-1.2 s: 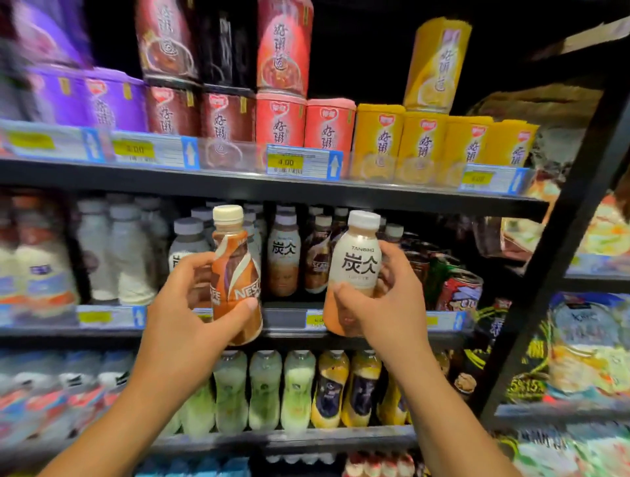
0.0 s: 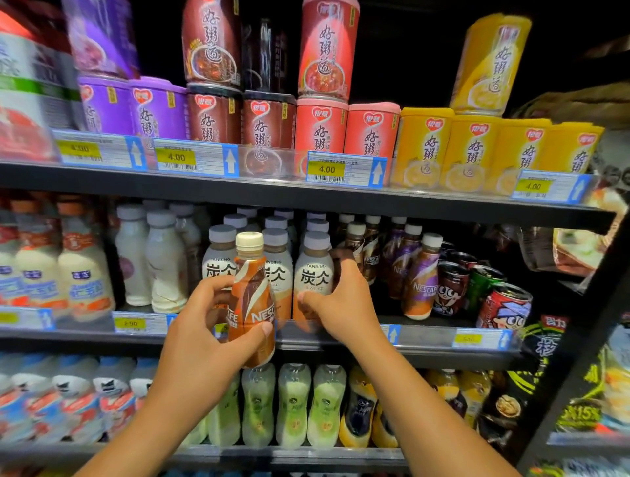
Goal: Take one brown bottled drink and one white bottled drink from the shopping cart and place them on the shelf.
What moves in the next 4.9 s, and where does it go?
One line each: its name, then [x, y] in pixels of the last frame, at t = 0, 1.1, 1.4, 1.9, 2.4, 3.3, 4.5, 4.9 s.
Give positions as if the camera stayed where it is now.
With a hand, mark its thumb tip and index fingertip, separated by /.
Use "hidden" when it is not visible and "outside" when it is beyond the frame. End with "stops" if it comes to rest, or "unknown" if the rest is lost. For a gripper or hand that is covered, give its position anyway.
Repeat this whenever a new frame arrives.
brown Nescafe coffee bottle: [252, 299] [391, 271] [392, 274] [387, 280] [381, 271] [378, 262] stops
left hand: [272, 329]/[251, 290] [412, 285]/[383, 263] [403, 289]/[384, 279] [393, 298]/[375, 284] [383, 281]/[374, 264] [381, 269]/[371, 254] [519, 467]/[519, 423] outside
right hand: [300, 295]/[324, 268] [411, 352]/[418, 314] [419, 360]/[420, 317] [419, 363]/[419, 317] [422, 363]/[421, 317] [424, 365]/[423, 317] outside/[571, 475] outside

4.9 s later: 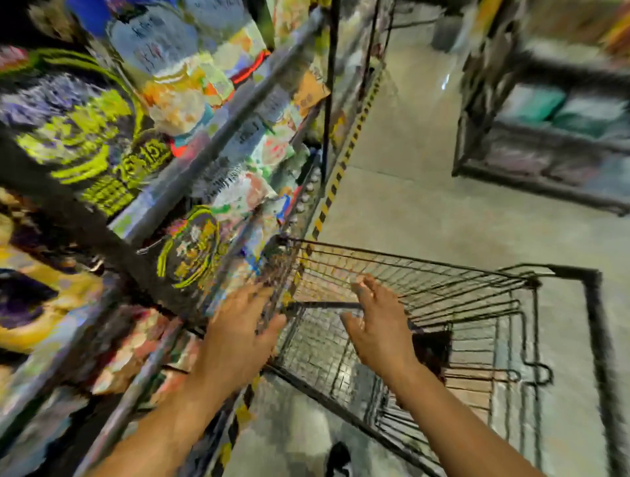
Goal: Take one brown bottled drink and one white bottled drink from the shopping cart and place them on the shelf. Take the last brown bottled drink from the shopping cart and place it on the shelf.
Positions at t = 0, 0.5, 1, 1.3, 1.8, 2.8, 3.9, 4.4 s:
brown Nescafe coffee bottle: hidden [397, 318] [392, 324] [389, 330] [382, 328] [323, 156] hidden hidden
left hand: [283, 315]/[272, 294] [337, 362]/[328, 361] [332, 377]/[326, 376] [333, 374]/[327, 378] [339, 373]/[331, 379] [235, 273]/[223, 239] unknown
right hand: [341, 312]/[352, 283] [392, 325]/[397, 330] [385, 334]/[389, 336] [383, 331]/[395, 333] [372, 330]/[385, 332] [307, 192]/[325, 155] unknown

